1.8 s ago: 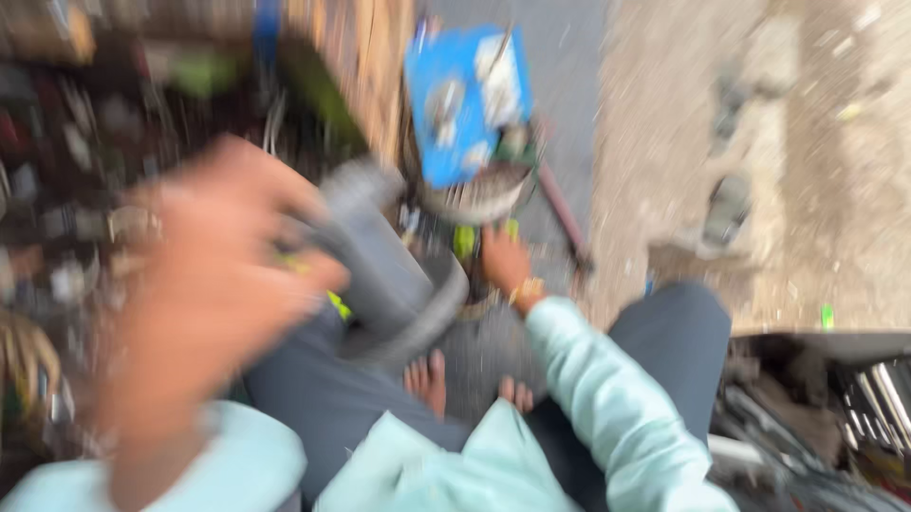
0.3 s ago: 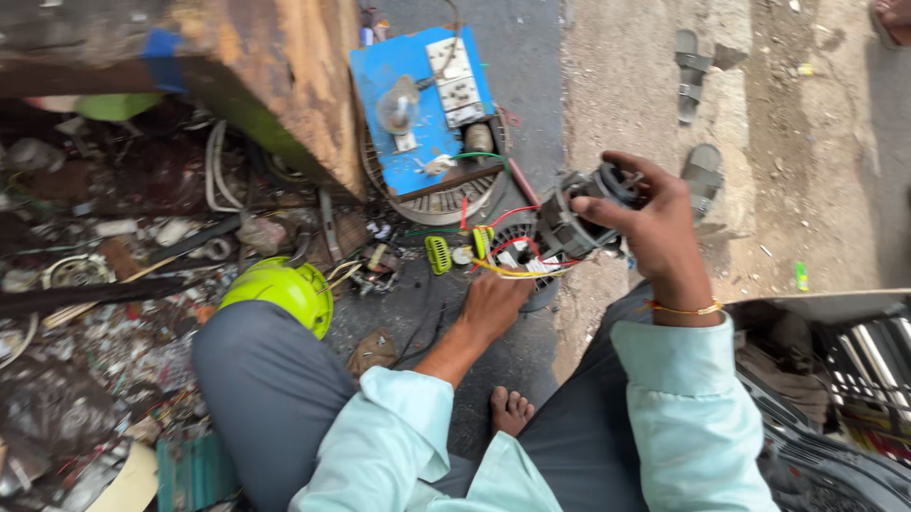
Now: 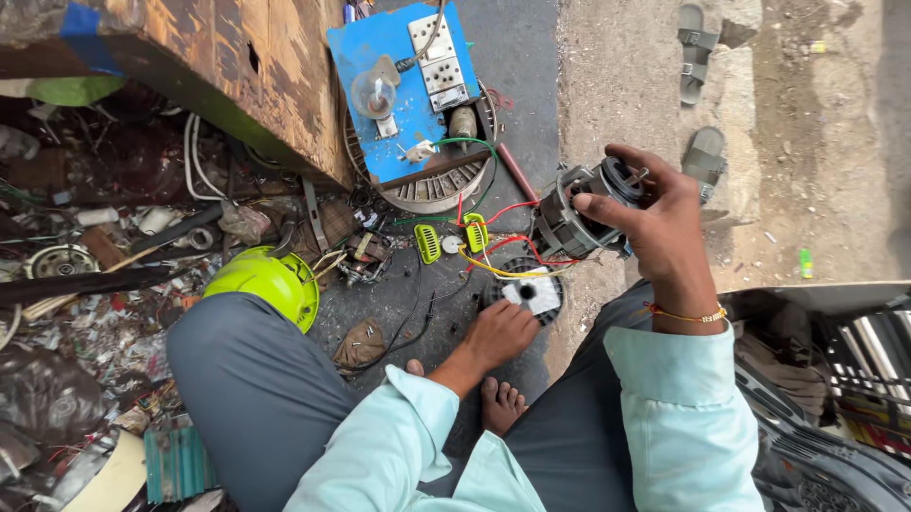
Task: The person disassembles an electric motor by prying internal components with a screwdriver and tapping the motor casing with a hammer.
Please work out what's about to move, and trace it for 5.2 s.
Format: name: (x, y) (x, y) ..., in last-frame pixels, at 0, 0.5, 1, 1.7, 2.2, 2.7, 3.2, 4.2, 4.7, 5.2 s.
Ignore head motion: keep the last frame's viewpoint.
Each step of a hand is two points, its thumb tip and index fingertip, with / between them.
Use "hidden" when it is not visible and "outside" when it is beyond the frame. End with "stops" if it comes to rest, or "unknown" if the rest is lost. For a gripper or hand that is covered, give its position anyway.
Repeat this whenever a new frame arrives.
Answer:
electric motor with wires: (587, 210) (567, 215) (532, 233) (474, 283) (462, 292) (475, 291) (476, 284) (477, 282) (468, 291) (455, 285)
gray vented plastic housing: (527, 292) (482, 285) (456, 277) (458, 293) (465, 279) (465, 279) (465, 279) (465, 279) hidden hidden
black rubber ring: (621, 179) (582, 184) (552, 189) (504, 286) (487, 296) (480, 299) (472, 298) (372, 323) (368, 308) (368, 308)
left hand: (530, 328)/(527, 328) (463, 351)/(480, 314) (346, 290)/(351, 279) (456, 334)/(440, 251) (422, 318)/(422, 253) (469, 337)/(480, 250) (479, 310)/(476, 248) (398, 310)/(391, 288) (468, 329)/(461, 247) (462, 311)/(465, 244)
right hand: (582, 207)/(605, 154) (554, 217)/(574, 161) (524, 236)/(523, 174) (471, 308)/(471, 248) (469, 319)/(459, 248) (474, 328)/(485, 251) (487, 320)/(500, 248) (484, 322)/(498, 245) (484, 335)/(491, 248) (523, 301)/(540, 247)

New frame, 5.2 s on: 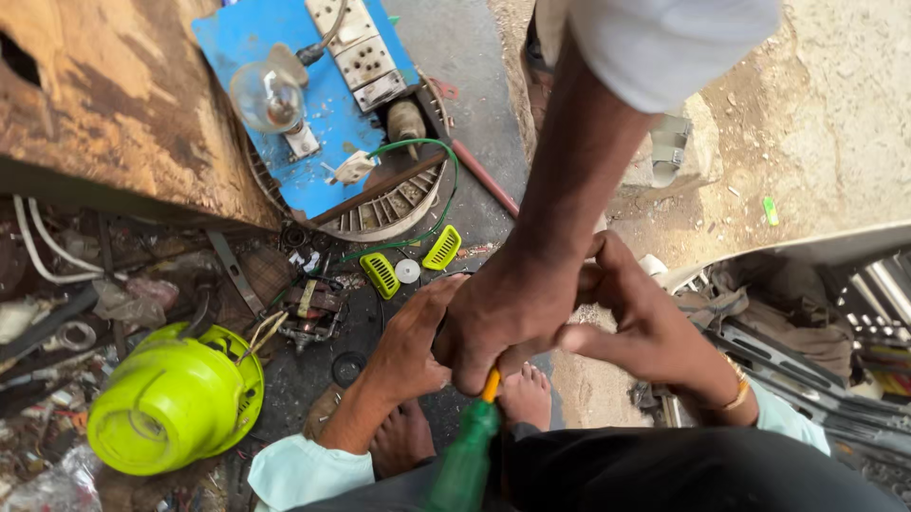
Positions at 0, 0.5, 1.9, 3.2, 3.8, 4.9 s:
electric motor with wires: (458, 335) (439, 329) (491, 324) (506, 327) (506, 329) (492, 292)
green-handled screwdriver: (474, 434) (474, 434) (630, 313) (629, 318) (624, 319) hidden
left hand: (473, 363)/(459, 279) (472, 360)/(443, 283) (509, 368)/(491, 285) (534, 345)/(525, 291) (535, 342)/(528, 293) (572, 288)/(574, 282)
right hand: (571, 359)/(570, 272) (580, 302)/(596, 298) (649, 310)/(672, 272) (643, 310)/(672, 273) (638, 309)/(668, 273) (563, 206)/(560, 169)

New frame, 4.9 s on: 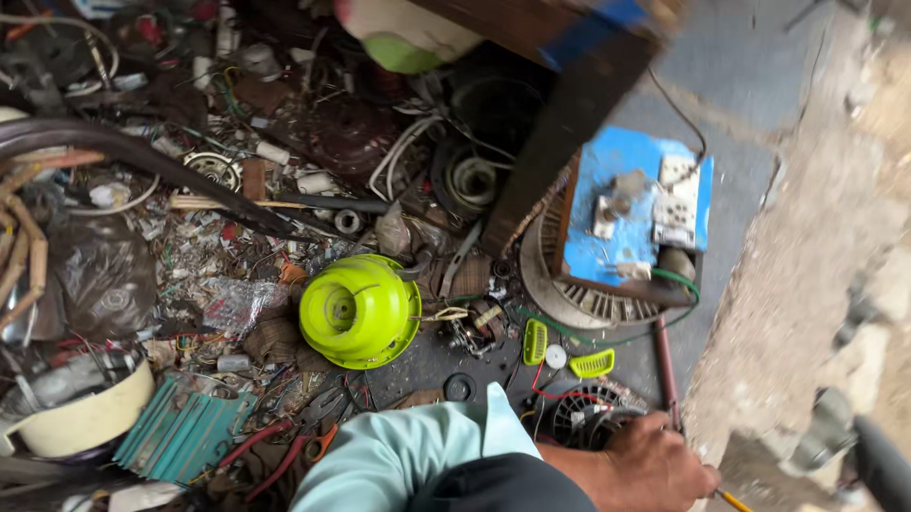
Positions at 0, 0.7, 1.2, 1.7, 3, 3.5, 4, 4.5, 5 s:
electric motor with wires: (609, 431) hidden hidden (661, 454) (758, 481) (759, 496) (771, 490) (784, 488) (769, 475)
metal claw hammer: (419, 256) (423, 251) (404, 260) (453, 290) outside (795, 489) outside stops
lime green plastic housing: (359, 310) (359, 310) (340, 355) (806, 417) stops
right hand: (776, 440)/(788, 415) (438, 276)/(421, 248) (436, 326)/(432, 281) (521, 330)/(529, 285) outside/(585, 497) (664, 431)/(667, 411) (749, 465)/(767, 438) (791, 506)/(801, 493) (831, 500)/(832, 491)

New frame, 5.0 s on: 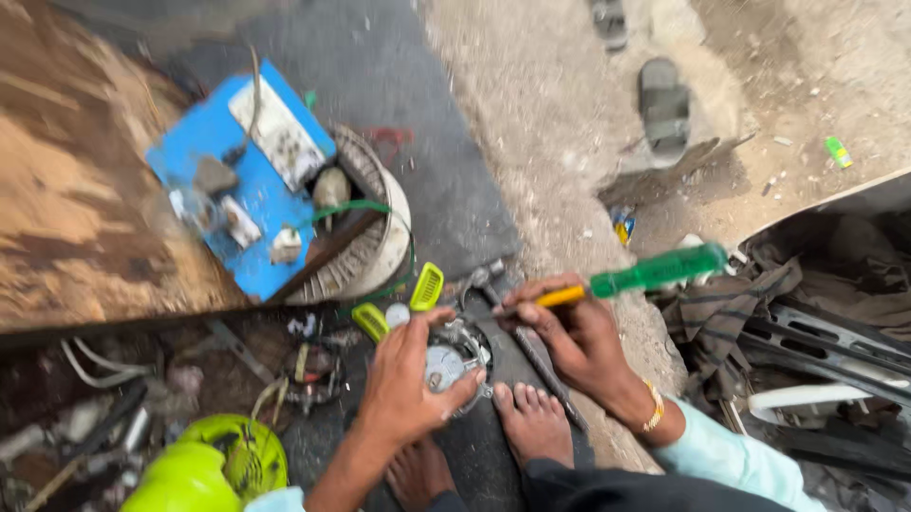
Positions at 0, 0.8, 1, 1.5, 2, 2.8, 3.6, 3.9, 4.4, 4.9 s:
electric motor with wires: (453, 367) (445, 393) stops
green-handled screwdriver: (612, 283) (582, 308) (583, 308) (573, 318) (572, 324) (577, 323) (579, 327) (577, 325) (569, 322) (554, 301)
metal claw hammer: (512, 324) (512, 324) (512, 324) (512, 324) (512, 324) (512, 324) (512, 324) (510, 341) (524, 329) (824, 287)
left hand: (485, 375)/(451, 308) (466, 327)/(467, 314) (468, 334)/(478, 321) (474, 340)/(482, 327) (480, 351)/(492, 327) (479, 344)/(493, 333) (482, 351)/(491, 337) (482, 350)/(492, 336) (478, 350)/(486, 336) (473, 338)/(481, 329)
right hand: (525, 311)/(523, 299) (514, 333)/(515, 321) (512, 334)/(515, 322) (498, 345)/(503, 329) (496, 352)/(499, 338) (502, 347)/(505, 333) (525, 359)/(526, 328) (530, 378)/(542, 353) (548, 364)/(555, 344) (497, 423)/(487, 404)

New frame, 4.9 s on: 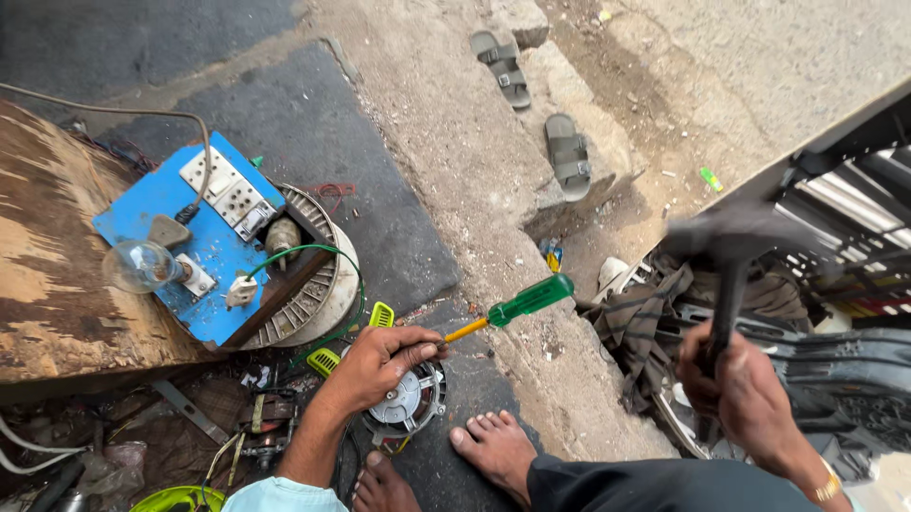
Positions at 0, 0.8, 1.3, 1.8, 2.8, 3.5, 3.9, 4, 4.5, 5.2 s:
green-handled screwdriver: (505, 311) (508, 330) (506, 330) (490, 302) (514, 310) (527, 361) (556, 347) (550, 340) (537, 344) (534, 346)
metal claw hammer: (730, 284) (735, 321) (650, 327) (651, 326) (486, 356) (465, 334) stops
left hand: (434, 350)/(442, 343) (429, 363)/(437, 354) (428, 362)/(436, 353) (420, 354)/(428, 347) (435, 359)/(443, 350) (422, 340)/(409, 348) (434, 342)/(422, 352) (437, 345)/(427, 347) (441, 361)/(450, 344) (453, 363)/(465, 351)
right hand: (467, 445)/(457, 429) (466, 453)/(461, 435) (466, 451)/(458, 431) (465, 448)/(459, 430) (506, 391)/(518, 377) (482, 377)/(487, 365) (512, 363)/(522, 347) (510, 360)/(520, 343) (501, 367)/(513, 341) (497, 368)/(507, 339)

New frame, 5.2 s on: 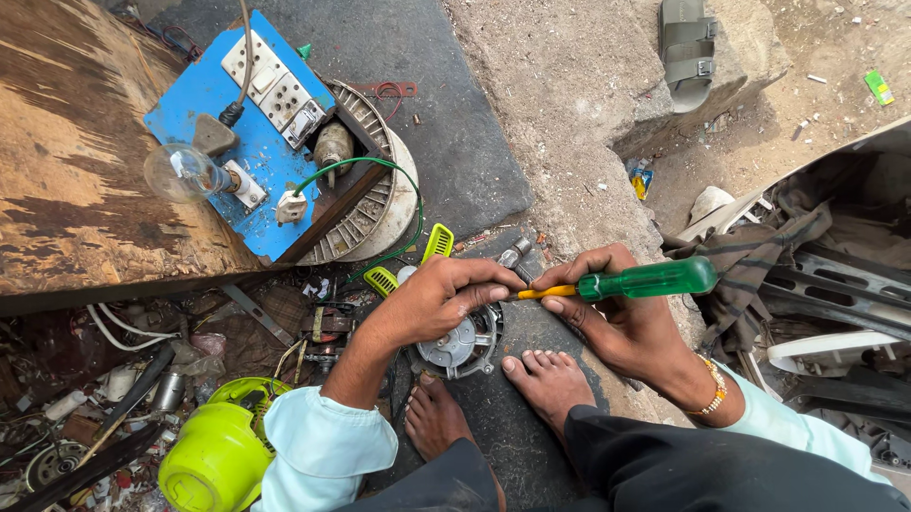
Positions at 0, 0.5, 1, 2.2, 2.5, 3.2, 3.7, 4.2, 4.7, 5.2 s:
green-handled screwdriver: (601, 286) (603, 285) (602, 285) (607, 298) (602, 294) (592, 283) (597, 292) (598, 327) (604, 311) (588, 290)
metal claw hammer: (518, 265) (518, 265) (518, 265) (535, 281) (539, 276) (525, 283) (520, 269) (515, 255) (576, 297) (576, 297)
left hand: (505, 297)/(519, 285) (512, 303)/(523, 293) (512, 304)/(527, 295) (510, 307)/(518, 303) (507, 305)/(515, 301) (498, 301)/(506, 297) (499, 306)/(505, 303) (501, 332)/(506, 323) (506, 327)/(511, 320) (493, 306)/(506, 300)
right hand: (554, 307)/(570, 276) (558, 306)/(576, 276) (560, 307)/(575, 280) (540, 305)/(547, 281) (543, 302)/(550, 292) (522, 305)/(536, 294) (485, 319)/(443, 281) (486, 328)/(460, 295) (590, 330)/(598, 288) (550, 304)/(549, 292)

